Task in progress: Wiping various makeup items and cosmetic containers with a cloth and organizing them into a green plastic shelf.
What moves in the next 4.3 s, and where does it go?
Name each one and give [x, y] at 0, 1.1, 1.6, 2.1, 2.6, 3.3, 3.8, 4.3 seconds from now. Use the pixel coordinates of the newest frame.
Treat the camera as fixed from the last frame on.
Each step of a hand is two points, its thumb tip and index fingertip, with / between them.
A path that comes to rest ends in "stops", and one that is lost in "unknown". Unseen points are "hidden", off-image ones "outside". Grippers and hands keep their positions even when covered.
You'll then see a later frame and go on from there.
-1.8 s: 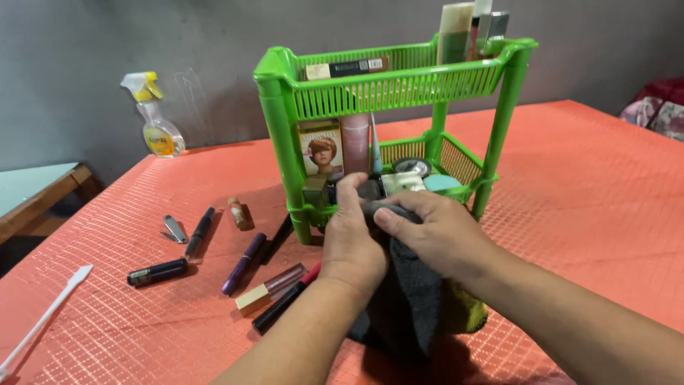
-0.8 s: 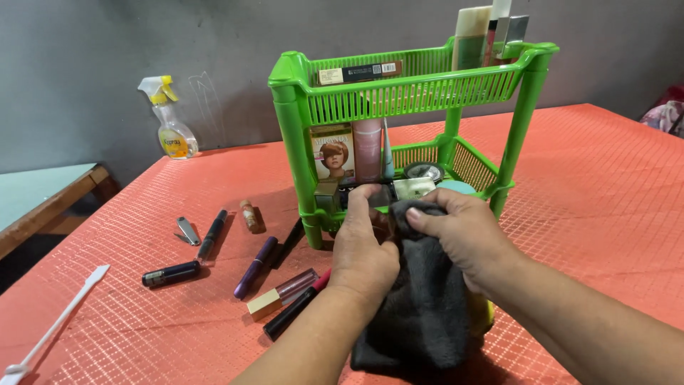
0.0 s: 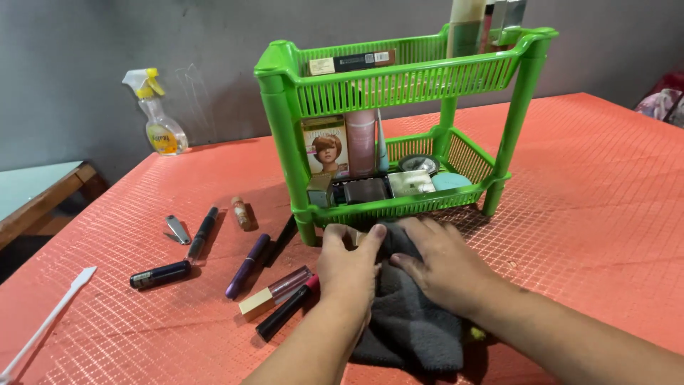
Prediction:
gray and yellow cloth: [408, 312] [411, 304] [408, 299] [410, 294] [401, 281] [400, 261] [399, 258] [395, 254]
clear lip gloss tube with gold cap: hidden [377, 242] [389, 204] outside outside [409, 10] [429, 14] [433, 15]
left hand: [384, 227]/[365, 231] [373, 223]/[377, 241] [394, 191]/[371, 176] outside outside [396, 5]/outside [425, 18]/outside [432, 21]/outside
right hand: [395, 255]/[399, 227] [414, 256]/[412, 235] [415, 249]/[416, 220] [410, 245]/[414, 226] [407, 239]/[411, 213] [404, 243]/[409, 220] [404, 241]/[409, 221] [402, 237]/[404, 212]

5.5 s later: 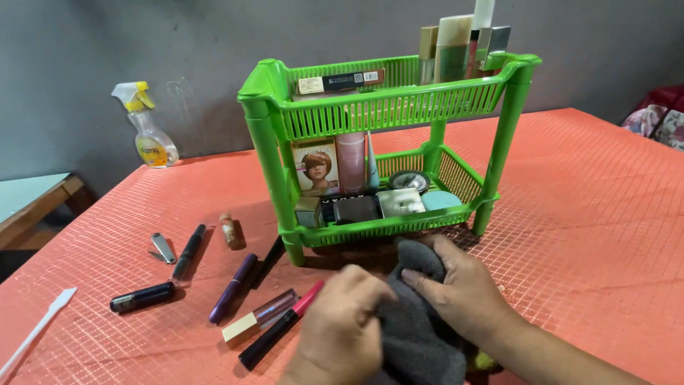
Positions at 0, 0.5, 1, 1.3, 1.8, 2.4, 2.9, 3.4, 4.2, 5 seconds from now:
gray and yellow cloth: [417, 326] [405, 333] [417, 331] [467, 289] [386, 321] [405, 305] [412, 304] [410, 302] [430, 302] [396, 314]
purple mascara tube: [233, 288] [223, 285] [365, 310] [381, 298] [372, 306] [362, 315] [366, 308] [368, 304] [360, 261] hidden
left hand: [364, 308]/[385, 295] [220, 303]/[209, 279] [352, 308]/[352, 301] [378, 313]/[375, 299] [366, 316]/[345, 277] [374, 322]/[353, 280] [375, 311]/[358, 284] [360, 289]/[352, 270] [370, 257]/[371, 258] [389, 284]/[400, 287]
right hand: [403, 274]/[412, 252] [405, 276]/[415, 260] [420, 270]/[423, 250] [457, 219]/[462, 207] [379, 306]/[371, 267] [396, 282]/[405, 258] [391, 302]/[391, 259] [403, 315]/[381, 266] [414, 262]/[422, 245] [385, 316]/[381, 249]

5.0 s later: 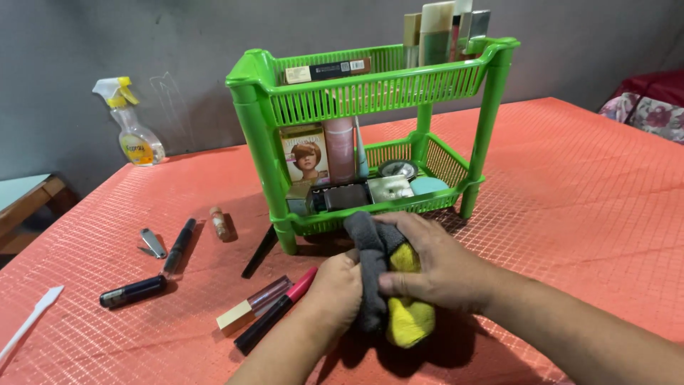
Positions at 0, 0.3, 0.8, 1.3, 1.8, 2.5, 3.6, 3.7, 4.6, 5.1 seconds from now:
gray and yellow cloth: [389, 280] [392, 283] [404, 297] [413, 281] [419, 256] [424, 250] [419, 250] [406, 253] [422, 293] [430, 294]
left hand: [383, 257]/[393, 259] [387, 262]/[401, 273] [388, 257]/[387, 270] [378, 248]/[388, 260] [398, 241]/[408, 246] [407, 251]/[394, 227] [383, 216]/[395, 218] [372, 193]/[387, 209] [374, 264]/[367, 267] [376, 288]/[374, 286]
right hand: [379, 281]/[374, 222] [401, 281]/[391, 247] [413, 273]/[400, 256] [401, 249]/[395, 245] [403, 221]/[393, 214] [398, 209]/[395, 226] [401, 217]/[408, 211] [401, 238]/[404, 229] [399, 264]/[394, 239] [403, 261]/[407, 250]

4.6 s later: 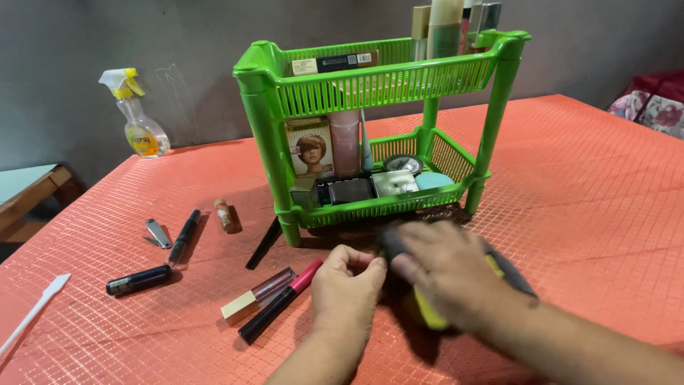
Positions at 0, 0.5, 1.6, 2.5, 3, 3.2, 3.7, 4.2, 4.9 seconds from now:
gray and yellow cloth: [430, 291] [437, 293] [457, 301] [456, 322] [471, 308] [472, 304] [474, 303] [430, 287] [433, 258]
purple mascara tube: hidden [386, 277] [391, 277] [393, 276] [400, 276] [402, 264] [388, 250] [390, 254] [393, 260]
left hand: [382, 263]/[375, 265] [384, 286]/[381, 284] [384, 276]/[377, 274] [386, 260]/[375, 269] [381, 258]/[374, 255] [391, 256]/[386, 260] [394, 262]/[387, 255] [391, 268]/[383, 260] [399, 272]/[390, 262]
right hand: [406, 262]/[401, 238] [410, 260]/[414, 249] [420, 266]/[407, 245] [414, 271]/[408, 253] [420, 277]/[410, 251] [426, 276]/[417, 256] [415, 280]/[411, 265] [391, 264]/[384, 242] [418, 216]/[412, 218]

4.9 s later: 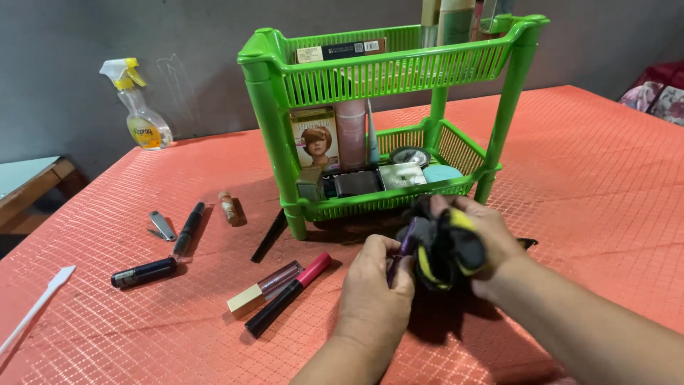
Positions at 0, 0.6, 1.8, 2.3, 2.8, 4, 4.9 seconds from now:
gray and yellow cloth: [444, 248] [432, 261] [452, 262] [454, 265] [450, 257] [445, 271] [450, 277]
purple mascara tube: [403, 249] [385, 259] [401, 250] hidden hidden hidden hidden
left hand: [408, 262]/[399, 251] [409, 267]/[393, 249] [414, 256]/[411, 253] [410, 248]/[410, 262] [415, 252]/[409, 259] [410, 248]/[410, 252] [406, 249]/[410, 257]
right hand: [429, 204]/[422, 206] [407, 226]/[396, 215] [428, 227]/[421, 221] [426, 228]/[417, 230] [426, 217]/[416, 222] [419, 230]/[405, 221] [422, 233]/[414, 236]

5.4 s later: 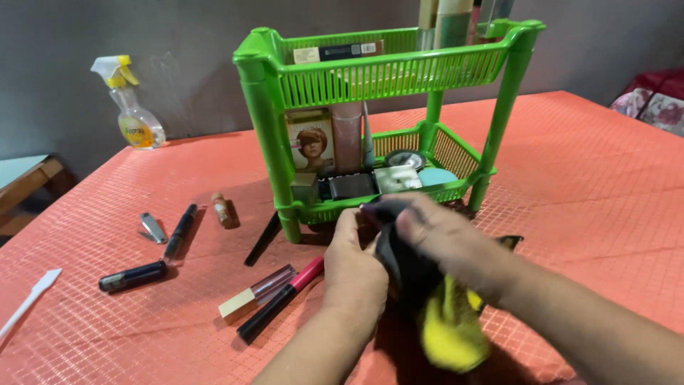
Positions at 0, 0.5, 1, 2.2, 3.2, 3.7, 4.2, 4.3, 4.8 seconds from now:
gray and yellow cloth: [433, 289] [444, 296] [437, 288] [429, 269] stops
purple mascara tube: [369, 213] [395, 222] [397, 220] outside [420, 12] [424, 12] stops
left hand: [389, 232]/[382, 218] [399, 226]/[385, 216] [400, 224]/[386, 214] outside [412, 25]/[405, 17] [414, 21]/[420, 14] [423, 36]/[422, 24] [423, 35]/[422, 23] [427, 32]/[426, 21]
right hand: [407, 214]/[384, 208] [415, 241]/[404, 228] [414, 248]/[405, 240] [411, 242]/[403, 235] [407, 238]/[396, 231] stops

